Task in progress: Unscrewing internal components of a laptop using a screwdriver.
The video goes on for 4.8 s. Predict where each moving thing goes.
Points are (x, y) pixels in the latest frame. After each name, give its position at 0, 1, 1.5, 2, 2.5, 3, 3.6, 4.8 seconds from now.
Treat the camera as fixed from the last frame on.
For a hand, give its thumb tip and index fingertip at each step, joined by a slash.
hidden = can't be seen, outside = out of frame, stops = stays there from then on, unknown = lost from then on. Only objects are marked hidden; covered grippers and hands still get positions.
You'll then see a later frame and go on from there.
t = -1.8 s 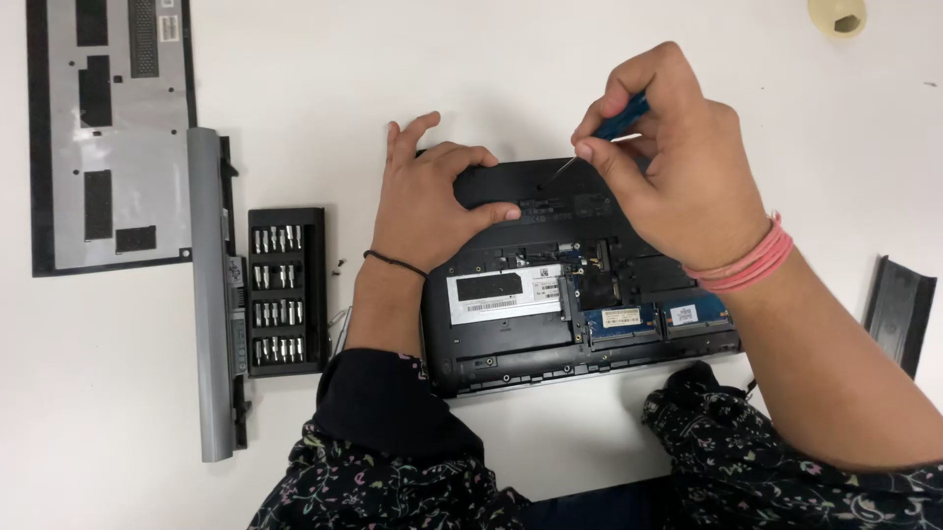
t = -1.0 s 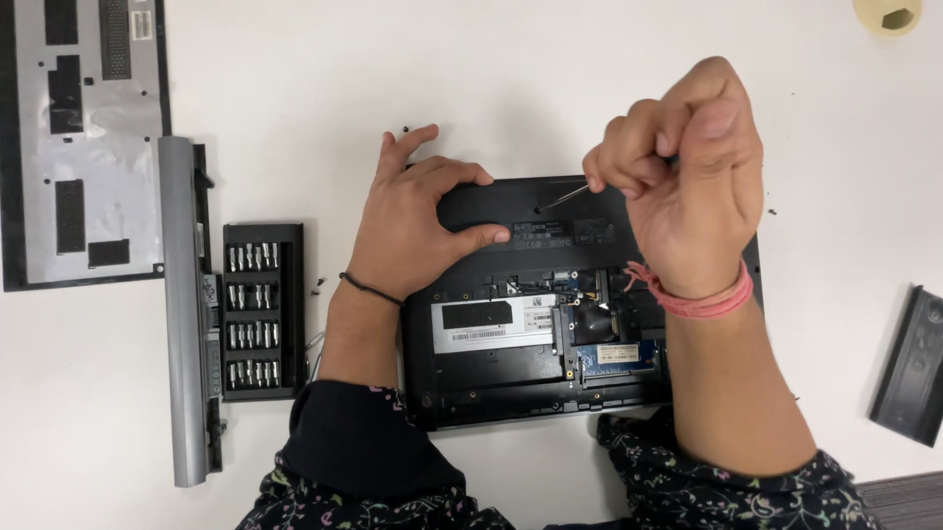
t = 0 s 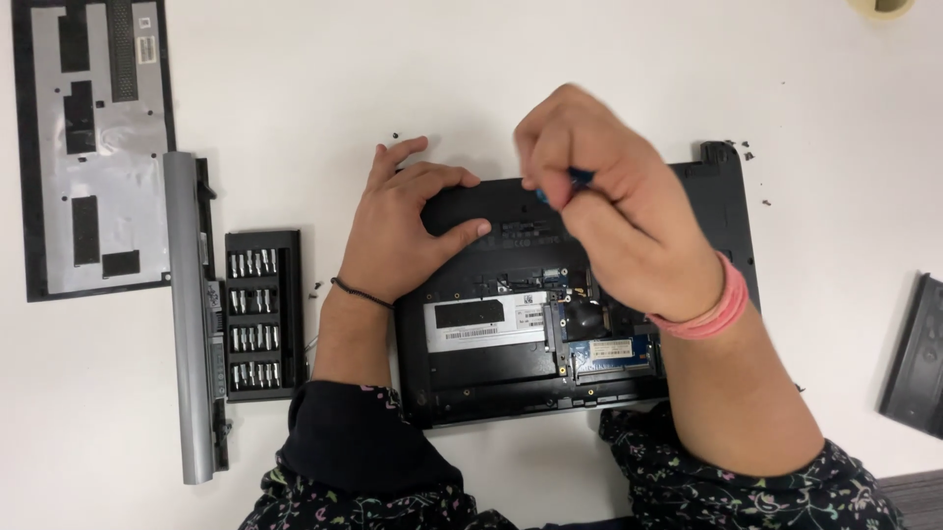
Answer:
blue-handled screwdriver: (557, 187) (569, 153) (563, 145) (555, 159) (533, 179) (531, 192) (517, 188) (564, 163)
right hand: (579, 206)/(559, 202) (573, 134)/(599, 133) (552, 142)/(605, 94) (562, 113)/(600, 105) (532, 140)/(561, 121) (532, 143)/(572, 140) (539, 168)/(508, 174) (565, 152)/(569, 100)

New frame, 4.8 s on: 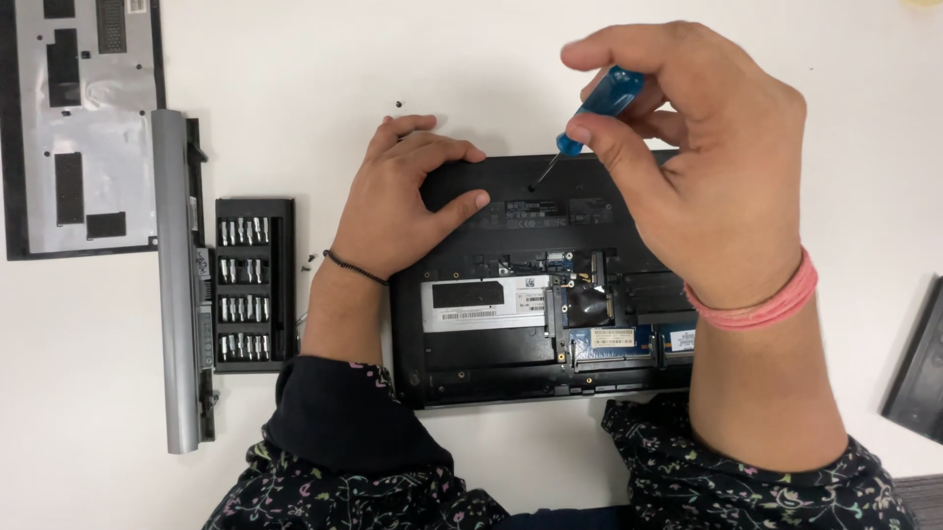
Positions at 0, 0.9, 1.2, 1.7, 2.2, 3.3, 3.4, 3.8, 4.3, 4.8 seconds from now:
blue-handled screwdriver: (582, 130) (568, 119) (571, 123) (572, 117) (571, 119) hidden hidden hidden (741, 132) (744, 112)
left hand: (486, 201)/(476, 160) (483, 199)/(472, 156) (484, 201)/(473, 158) (482, 201)/(471, 157) (482, 196)/(474, 153) (491, 285)/(479, 264) (484, 274)/(474, 254) (472, 227)/(476, 209) (499, 166)/(505, 144) (501, 156)/(504, 131)
right hand: (584, 117)/(592, 56) (563, 119)/(546, 66) (581, 96)/(582, 28) (587, 88)/(600, 32) (578, 123)/(559, 78) (526, 248)/(488, 237) (526, 261)/(492, 246) (577, 191)/(571, 173) (730, 128)/(768, 57) (703, 112)/(772, 46)

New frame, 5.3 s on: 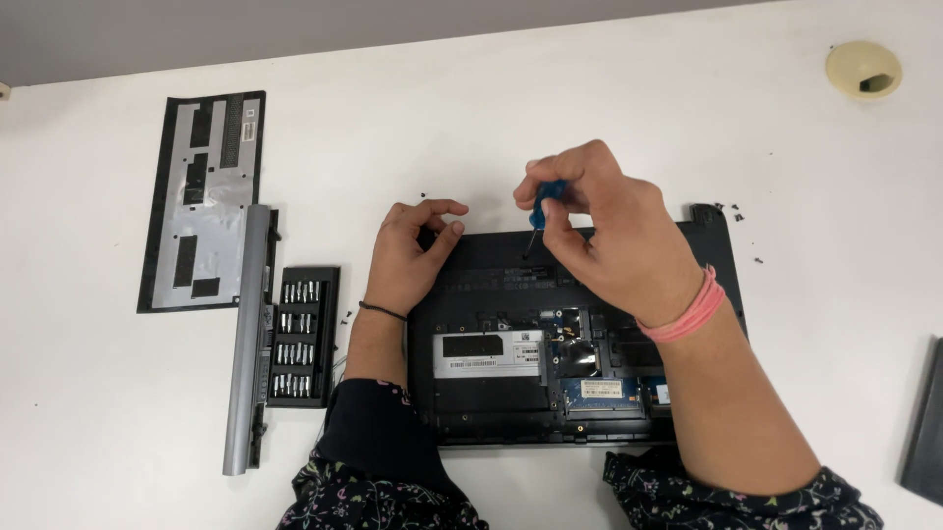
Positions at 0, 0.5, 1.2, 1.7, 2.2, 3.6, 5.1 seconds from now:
blue-handled screwdriver: (539, 213) (526, 225) (556, 209) (566, 196) (550, 200) (562, 195) (545, 211)
left hand: (462, 227)/(464, 210) (463, 225)/(465, 209) (457, 235)/(461, 216) (178, 337)/(162, 314) unknown
right hand: (547, 201)/(545, 169) (526, 211)/(514, 200) (546, 219)/(550, 206) (558, 214)/(563, 195) (552, 215)/(551, 191) (553, 201)/(535, 196) (528, 206)/(518, 182)

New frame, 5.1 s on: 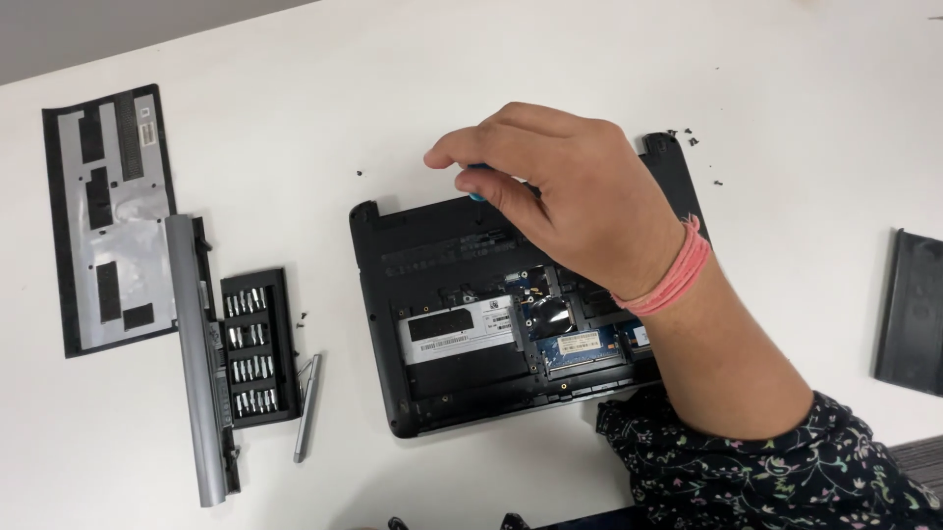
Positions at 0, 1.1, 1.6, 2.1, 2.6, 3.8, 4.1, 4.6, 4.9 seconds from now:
blue-handled screwdriver: (477, 191) (465, 183) (454, 197) (459, 184) (468, 172) (452, 182) (439, 191) stops
left hand: (346, 431)/(332, 439) (437, 283)/(413, 209) (437, 282)/(411, 206) (447, 295)/(418, 207) (449, 303)/(420, 210) (453, 300)/(433, 208) stops
right hand: (456, 187)/(437, 160) (483, 142)/(442, 112) (457, 161)/(433, 154) (471, 151)/(435, 129) (470, 139)/(472, 107) (476, 148)/(440, 153) (451, 155)/(408, 141) (453, 150)/(451, 133) (437, 159)/(456, 143)

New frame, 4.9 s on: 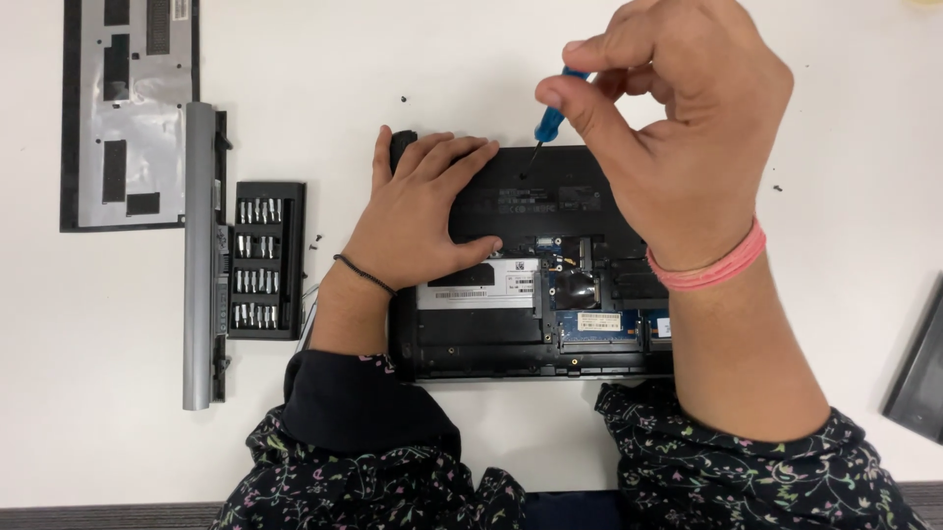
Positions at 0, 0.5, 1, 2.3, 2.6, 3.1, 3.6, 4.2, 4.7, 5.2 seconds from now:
blue-handled screwdriver: (551, 121) (551, 108) (558, 109) (549, 113) (555, 102) (540, 115) (559, 122) (550, 125) (550, 127) (550, 139)
right hand: (552, 78)/(588, 59) (589, 65)/(593, 47) (602, 65)/(590, 50) (571, 65)/(571, 51) (601, 56)/(573, 33) (562, 68)/(556, 54) (565, 67)/(538, 52) (568, 87)/(573, 63) (552, 71)/(567, 89) (565, 71)/(569, 112)

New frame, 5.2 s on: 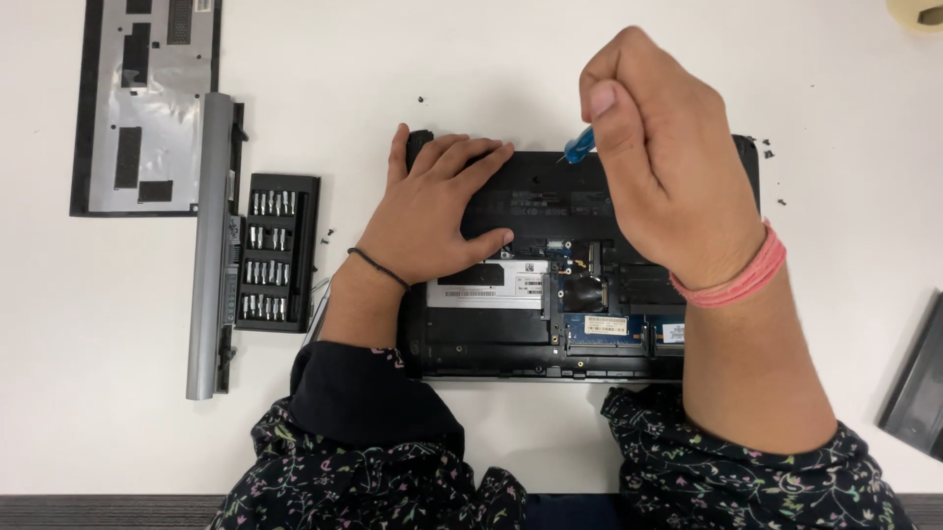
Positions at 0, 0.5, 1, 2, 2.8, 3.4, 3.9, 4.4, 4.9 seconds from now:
blue-handled screwdriver: (581, 144) (583, 141) (575, 129) (572, 129) (568, 131) (585, 129) (599, 121) (663, 108) (800, 161)
right hand: (602, 80)/(599, 119) (612, 81)/(604, 116) (585, 90)/(580, 103) (593, 107)/(572, 90) (587, 105)/(564, 107) (626, 117)/(576, 114) (652, 98)/(597, 89) (739, 78)/(707, 70) (895, 124)/(884, 95)

